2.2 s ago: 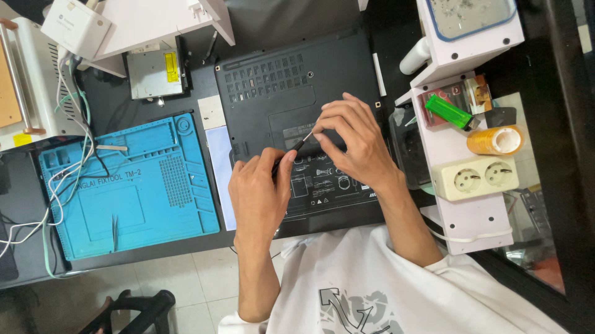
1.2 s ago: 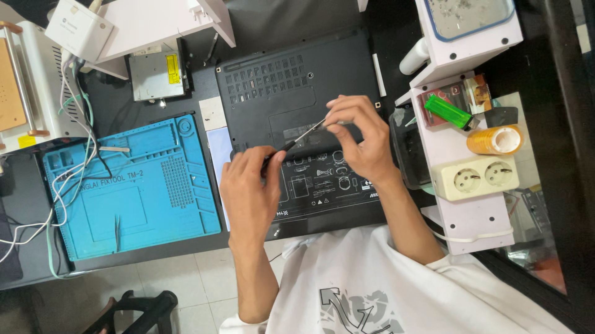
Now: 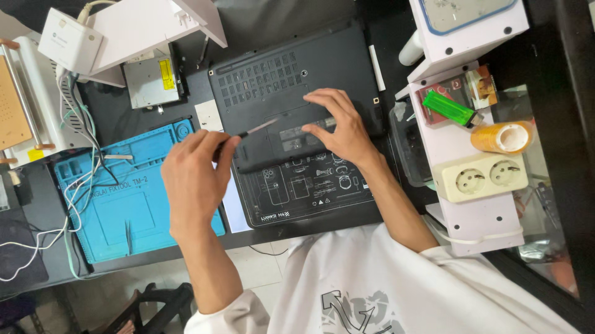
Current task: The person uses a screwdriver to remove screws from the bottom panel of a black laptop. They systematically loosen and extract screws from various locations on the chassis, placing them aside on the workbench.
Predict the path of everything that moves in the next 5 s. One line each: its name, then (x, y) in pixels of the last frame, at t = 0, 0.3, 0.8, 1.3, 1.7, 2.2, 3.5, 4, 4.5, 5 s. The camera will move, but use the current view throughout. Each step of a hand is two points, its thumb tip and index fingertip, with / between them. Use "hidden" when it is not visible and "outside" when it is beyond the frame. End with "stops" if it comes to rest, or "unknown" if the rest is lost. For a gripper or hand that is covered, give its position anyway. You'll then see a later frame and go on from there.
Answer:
black-handled screwdriver: (245, 135) (232, 103) (238, 95) (262, 101) (273, 110) (272, 112) (269, 115) (230, 101) (232, 97) (238, 93)
left hand: (236, 139)/(226, 144) (228, 104)/(214, 113) (235, 100)/(229, 99) (254, 103)/(243, 105) (267, 111)/(257, 112) (265, 112)/(255, 111) (257, 112)/(248, 114) (225, 97)/(214, 102) (229, 93)/(215, 100) (239, 95)/(231, 90)
right hand: (306, 129)/(308, 103) (302, 126)/(298, 112) (301, 126)/(299, 113) (300, 122)/(303, 107) (305, 118)/(305, 113) (307, 117)/(305, 114) (312, 115)/(308, 114) (306, 120)/(317, 81) (306, 119)/(313, 86) (307, 118)/(313, 87)

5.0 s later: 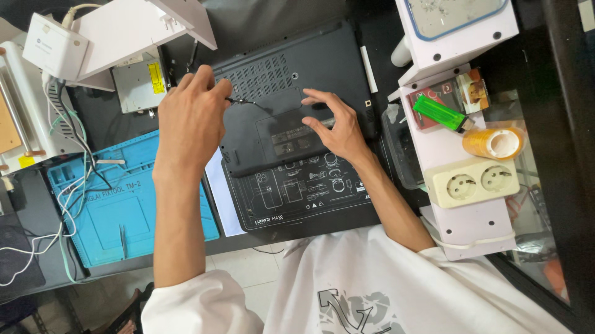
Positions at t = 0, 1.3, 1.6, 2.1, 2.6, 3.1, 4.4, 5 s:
black-handled screwdriver: (229, 100) (238, 97) (237, 97) (236, 99) (233, 103) (243, 138) (277, 142) (276, 143)
left hand: (230, 102)/(221, 97) (232, 100)/(221, 96) (228, 96)/(217, 92) (224, 100)/(221, 102) (221, 108)/(216, 106) (230, 142)/(225, 146) (267, 144)/(266, 147) (269, 145)/(267, 147)
right hand: (302, 121)/(307, 90) (307, 116)/(305, 105) (307, 117)/(306, 106) (307, 117)/(306, 107) (307, 118)/(306, 108) (301, 130)/(303, 107) (303, 132)/(306, 123) (304, 131)/(304, 126)

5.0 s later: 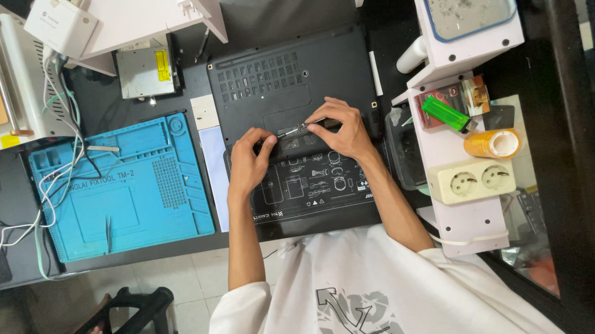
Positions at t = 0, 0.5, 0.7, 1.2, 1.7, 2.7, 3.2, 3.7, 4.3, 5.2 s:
black-handled screwdriver: (282, 135) (266, 134) (261, 134) (262, 132) (262, 129) (193, 104) (199, 101) (208, 98) (206, 97) (202, 96)
left hand: (274, 137)/(271, 140) (255, 136)/(253, 138) (248, 138)/(245, 139) (251, 134)/(246, 133) (252, 133)/(247, 129) (188, 103)/(181, 105) (198, 102)/(191, 102) (204, 100)/(190, 95) (200, 98)/(192, 96) (201, 90)/(184, 99)
right hand: (310, 126)/(309, 121) (322, 107)/(319, 109) (319, 112)/(317, 110) (316, 113)/(315, 112) (315, 114)/(315, 111) (311, 119)/(311, 107) (311, 117)/(310, 107) (314, 116)/(311, 107) (314, 115)/(311, 108) (240, 136)/(234, 109)

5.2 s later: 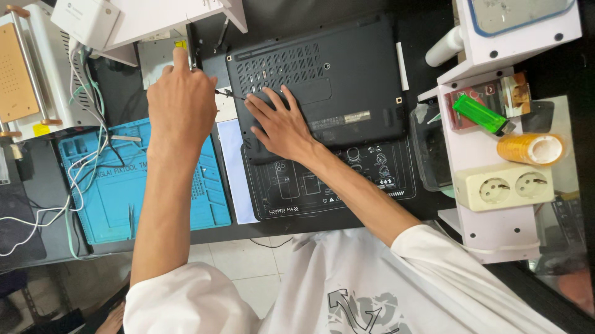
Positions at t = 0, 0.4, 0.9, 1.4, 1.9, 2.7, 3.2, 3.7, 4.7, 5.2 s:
black-handled screwdriver: (216, 90) (217, 88) (218, 88) (218, 87) (218, 88) (219, 88) (213, 84) (199, 97) (226, 117) (265, 132)
left hand: (214, 84)/(197, 93) (216, 82)/(201, 88) (208, 84)/(203, 87) (200, 86)/(201, 87) (196, 90)/(198, 88) (211, 85)/(208, 78) (200, 87)/(201, 79) (190, 96)/(180, 99) (207, 114)/(201, 121) (243, 130)/(233, 145)
right hand: (254, 130)/(249, 102) (252, 129)/(247, 104) (256, 134)/(244, 119) (253, 138)/(245, 119) (265, 170)/(250, 145) (259, 154)/(258, 147) (254, 152)/(249, 127) (252, 146)/(249, 111) (288, 118)/(288, 99) (340, 112)/(342, 110)

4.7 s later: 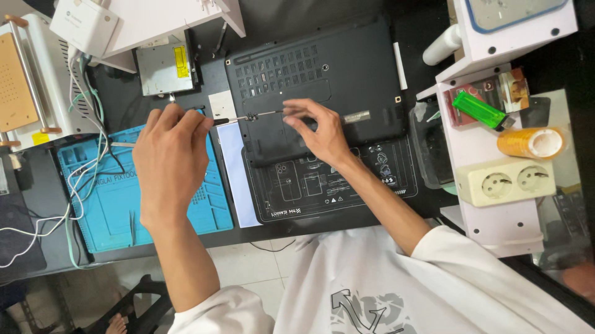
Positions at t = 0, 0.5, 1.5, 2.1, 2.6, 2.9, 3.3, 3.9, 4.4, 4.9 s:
black-handled screwdriver: (228, 121) (267, 135) (300, 155) (301, 157) (300, 158) (273, 152) (281, 143) (286, 118) (303, 76) (319, 63)
left hand: (209, 119)/(203, 125) (245, 134)/(235, 148) (273, 150)/(270, 173) (278, 157)/(268, 173) (278, 159)/(268, 168) (254, 157)/(246, 157) (262, 145)/(255, 147) (274, 117)/(264, 122) (299, 73)/(286, 79) (304, 65)/(314, 54)
right hand: (289, 120)/(288, 102) (341, 113)/(342, 111) (328, 149)/(343, 132) (336, 146)/(339, 137) (345, 134)/(346, 131) (349, 119)/(354, 117) (340, 125)/(346, 121) (332, 123)/(337, 105) (324, 118)/(325, 95) (324, 118)/(324, 94)

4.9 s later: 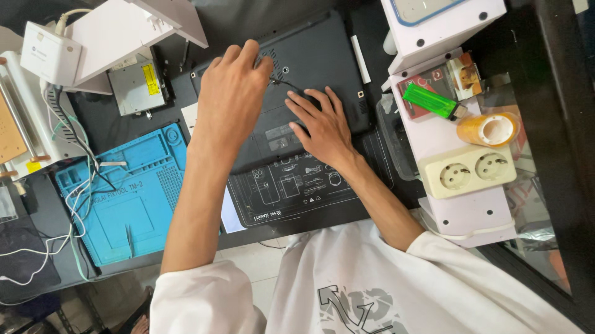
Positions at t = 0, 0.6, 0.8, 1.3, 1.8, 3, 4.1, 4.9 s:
black-handled screwdriver: (266, 77) (272, 74) (274, 74) (266, 67) (272, 66) (237, 138) (254, 165) (254, 166)
left hand: (252, 80)/(258, 69) (267, 76)/(253, 68) (262, 77)/(266, 69) (259, 61)/(250, 62) (261, 59)/(258, 54) (212, 133)/(206, 146) (228, 159)/(222, 178) (234, 167)/(222, 179)
right hand: (292, 126)/(289, 102) (291, 125)/(289, 100) (292, 125)/(290, 101) (292, 124)/(290, 100) (293, 124)/(290, 100) (301, 125)/(300, 121) (290, 165)/(288, 152) (291, 159)/(287, 156)

